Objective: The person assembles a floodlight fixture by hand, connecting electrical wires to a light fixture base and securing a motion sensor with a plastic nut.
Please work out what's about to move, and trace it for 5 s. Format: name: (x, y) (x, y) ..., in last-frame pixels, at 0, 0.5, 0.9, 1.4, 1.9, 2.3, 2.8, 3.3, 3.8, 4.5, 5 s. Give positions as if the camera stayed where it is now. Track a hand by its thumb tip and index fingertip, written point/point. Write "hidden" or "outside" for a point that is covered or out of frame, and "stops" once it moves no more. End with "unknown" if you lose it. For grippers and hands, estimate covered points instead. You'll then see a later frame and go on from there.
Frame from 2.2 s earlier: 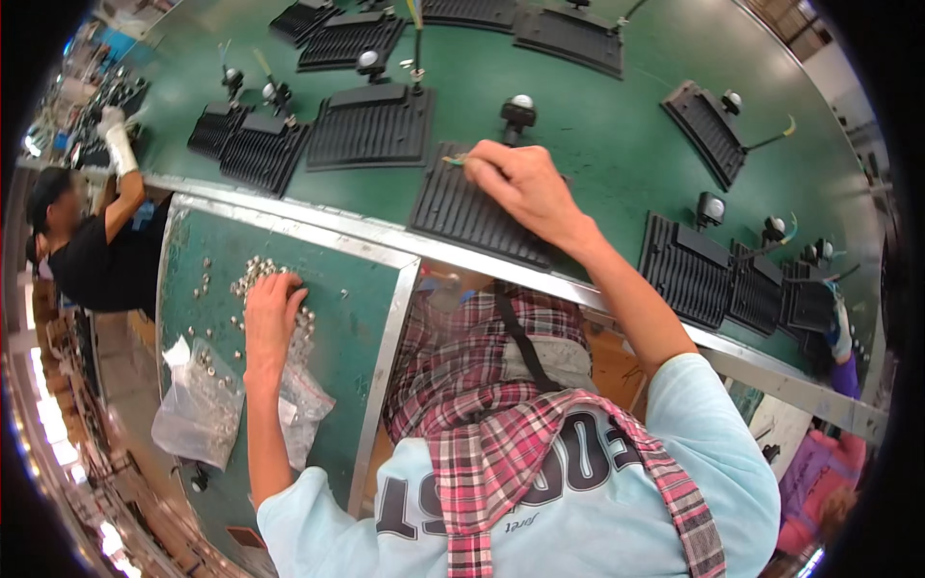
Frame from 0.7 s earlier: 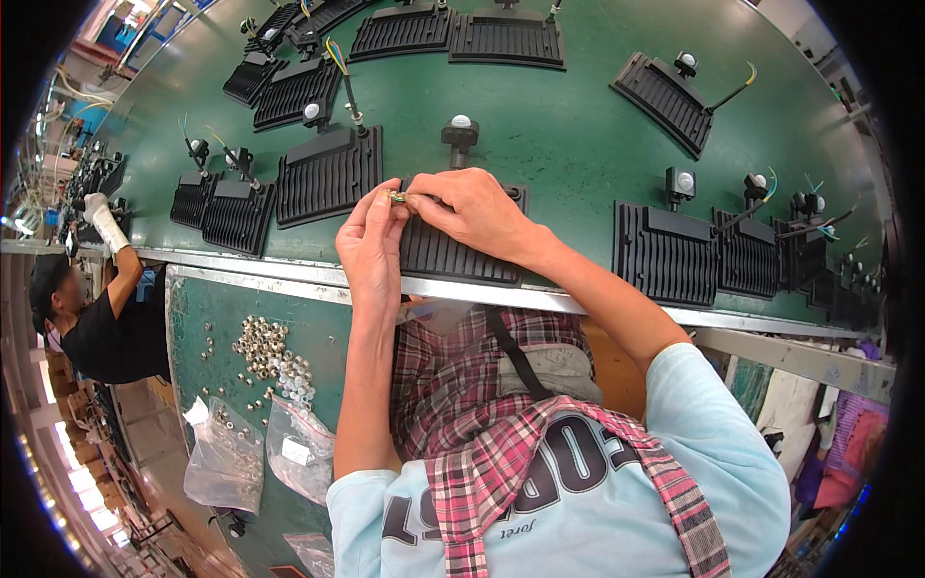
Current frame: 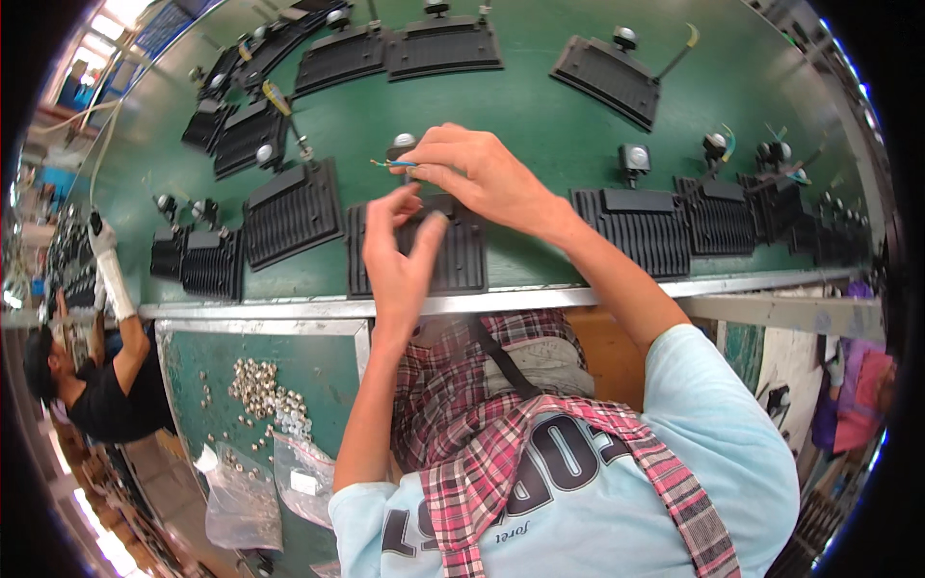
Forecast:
black floodlight with motion sensor: (419, 249) (383, 247) (345, 215) (285, 227) stops
black floodlight with motion sensor: (632, 231) (632, 231) (618, 236) (446, 240) (452, 234) (439, 242) stops
small silver nut: (329, 196) (313, 176) stops
small white plastic grommet: hidden hidden hidden hidden hidden hidden hidden hidden (361, 231) (400, 229) (423, 202)
left hand: (436, 220)/(414, 190) (464, 253)/(468, 209) (401, 213)/(407, 174) (329, 225)/(332, 189) (393, 196)/(399, 167) (419, 160)/(428, 150) (261, 350)/(258, 346) (265, 394)/(261, 391) (361, 234)/(358, 224) (399, 235)/(397, 222) (363, 269)/(353, 250)
right hand: (416, 169)/(402, 162) (468, 195)/(463, 173) (646, 226)/(654, 202) (481, 238)/(488, 205) (461, 135)/(442, 148) (428, 177)/(422, 181) (428, 182)/(430, 192) (429, 177)/(429, 186) (416, 224)/(412, 228) (416, 233)/(415, 228) (423, 212)/(412, 204)

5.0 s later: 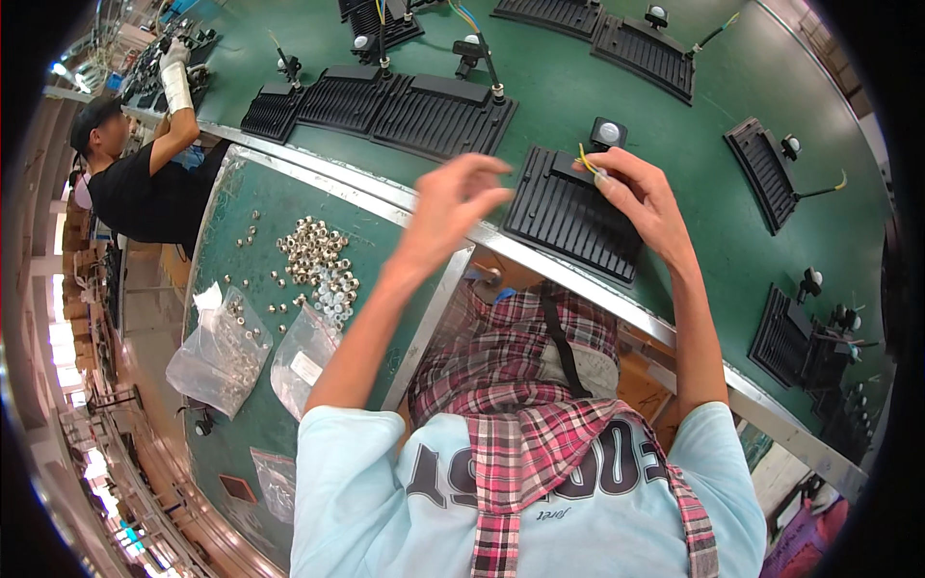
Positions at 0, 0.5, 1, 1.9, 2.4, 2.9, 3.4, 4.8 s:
black floodlight with motion sensor: (575, 214) (575, 214) (575, 214) (575, 214) (556, 191) (544, 184) (458, 118) (447, 115)
black floodlight with motion sensor: (762, 173) (762, 173) (762, 173) (762, 173) (762, 173) (762, 173) (745, 167) (582, 219)
small silver nut: hidden hidden (526, 171) (642, 143) (699, 185) (508, 82) stops
left hand: (506, 198)/(504, 176) (349, 238)/(347, 230) (536, 176)/(540, 154) (644, 213)/(621, 148) (620, 237)/(623, 170) (594, 227)/(612, 162) (489, 143)/(503, 92) (576, 187)/(573, 150)
right hand: (597, 183)/(587, 170) (583, 185)/(578, 186) (571, 197)/(567, 193) (659, 152)/(641, 142) (702, 187)/(692, 179) (650, 171)/(649, 161) (756, 164)/(773, 165) (655, 124)/(636, 132)

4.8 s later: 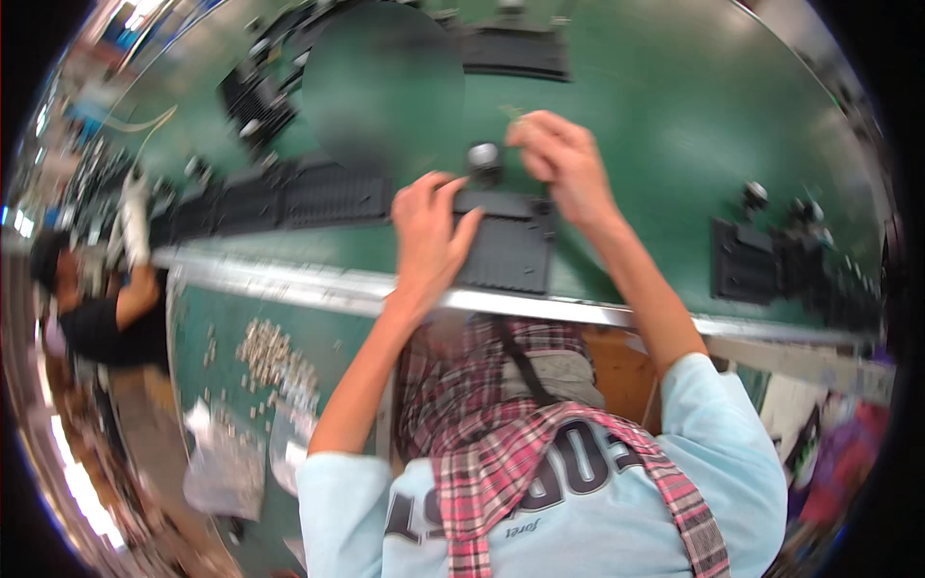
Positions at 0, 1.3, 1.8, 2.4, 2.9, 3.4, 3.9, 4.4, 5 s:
small white plastic grommet: hidden hidden hidden hidden hidden (339, 213) (426, 208) (442, 206) (439, 215)
left hand: (475, 214)/(461, 179) (278, 363)/(272, 365) (263, 354)/(261, 352) (240, 293)/(232, 282) (265, 251)/(261, 247) (321, 216)/(333, 210) (413, 209)/(427, 194) (429, 208)/(437, 192) (422, 209)/(436, 202)
right hand: (525, 126)/(510, 141) (478, 185)/(475, 198) (476, 187)/(472, 197) (476, 188)/(470, 199) (474, 190)/(470, 202) (468, 201)/(462, 209) (458, 221)/(454, 223) (458, 215)/(456, 214) (460, 222)/(460, 220)

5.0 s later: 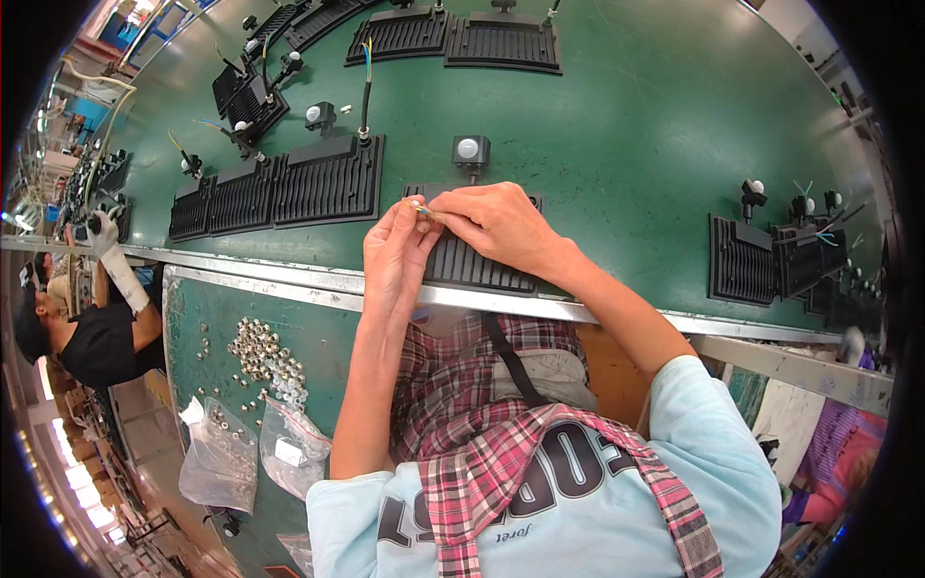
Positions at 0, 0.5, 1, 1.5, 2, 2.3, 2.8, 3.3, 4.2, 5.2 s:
black floodlight with motion sensor: (473, 243) (473, 243) (473, 243) (473, 243) (473, 243) (473, 243) (473, 243) (452, 228) (318, 190) (318, 190)
black floodlight with motion sensor: (740, 260) (740, 260) (740, 260) (740, 260) (740, 260) (740, 260) (740, 260) (740, 260) (609, 231) (439, 230)
small white plastic grommet: (422, 211) (448, 195) hidden hidden hidden hidden hidden hidden hidden hidden
small silver nut: hidden hidden hidden (355, 217) (415, 197) (437, 184) (526, 142) (349, 143) stops
left hand: (404, 206)/(419, 198) (429, 210)/(430, 200) (263, 315)/(253, 314) (338, 223)/(343, 216) (402, 203)/(408, 193) (433, 191)/(414, 160) (523, 247)/(493, 182) (520, 262)/(501, 186) (486, 238)/(491, 175) (346, 292)/(338, 269)
right hand: (441, 218)/(443, 216) (457, 206)/(442, 184) (449, 197)/(446, 198) (444, 212)/(438, 210) (436, 214)/(438, 212) (447, 200)/(449, 169) (531, 144)/(519, 141) (546, 187)/(544, 169) (712, 187)/(711, 171) (455, 141)/(448, 167)

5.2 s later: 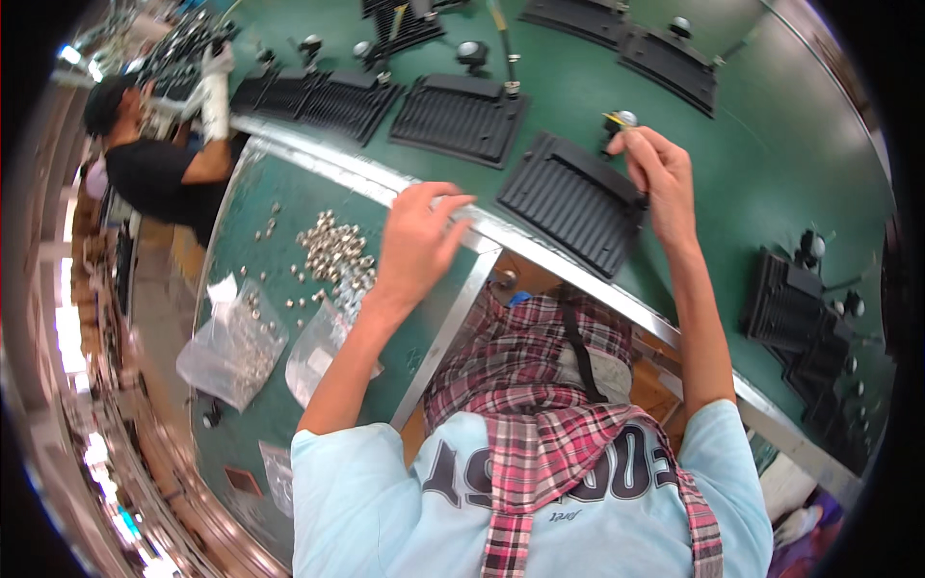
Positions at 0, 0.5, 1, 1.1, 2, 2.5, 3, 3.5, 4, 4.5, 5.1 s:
small white plastic grommet: hidden hidden hidden hidden (533, 165) (536, 171) (540, 183) hidden hidden hidden hidden
small silver nut: hidden hidden hidden hidden hidden hidden hidden hidden hidden (518, 169) (536, 181)
left hand: (460, 226)/(463, 200) (317, 264)/(316, 262) (325, 258)/(319, 253) (321, 254)/(318, 251) (527, 172)/(524, 150) (530, 173)/(534, 158) (537, 185)/(534, 171) (529, 207)/(530, 191) (367, 263)/(368, 247) (515, 168)/(518, 158) (528, 175)/(536, 166)
right hand: (630, 132)/(612, 152) (618, 136)/(599, 139) (611, 137)/(597, 150) (609, 140)/(597, 153) (568, 183)/(563, 176) (562, 188)/(561, 185) (558, 197)/(564, 197) (576, 189)/(569, 169) (570, 183)/(564, 181) (562, 195)/(560, 195) (559, 193)/(561, 193)

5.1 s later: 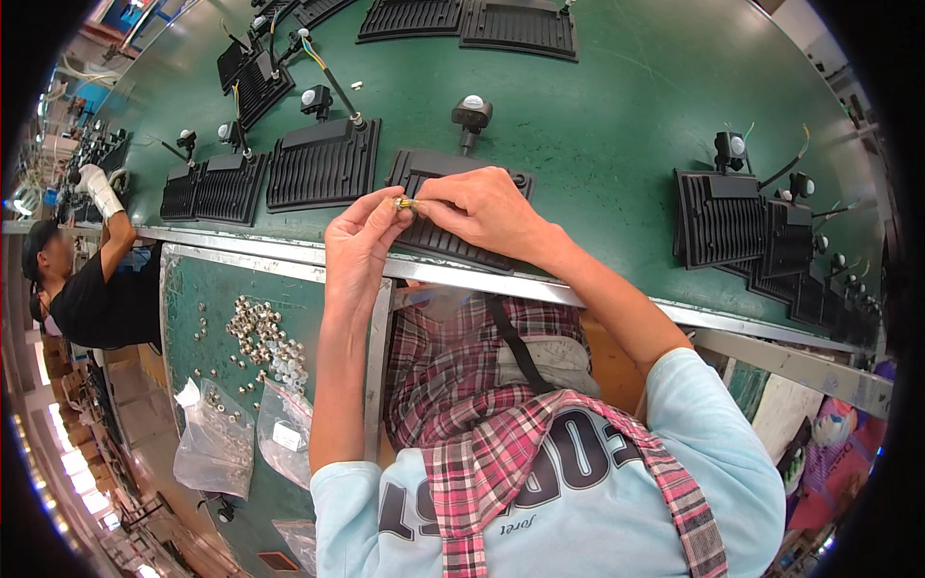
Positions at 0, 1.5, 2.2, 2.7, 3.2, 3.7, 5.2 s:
black floodlight with motion sensor: (455, 211) (398, 189) (373, 171) stops
black floodlight with motion sensor: (718, 220) (718, 220) (592, 188) (513, 205) stops
small silver nut: (402, 204) (441, 122) (398, 114) (412, 125) stops
left hand: (388, 203)/(399, 189) (459, 200)/(434, 143) (404, 109)/(401, 107) (421, 149)/(410, 124) (515, 119)/(522, 112) (438, 183)/(439, 170) (434, 179)/(443, 167)
right hand: (424, 208)/(428, 206) (634, 164)/(631, 155) (618, 211)/(631, 193) (616, 77)/(599, 70) (537, 123)/(523, 146) (510, 157)/(502, 156) (499, 174)/(493, 173)

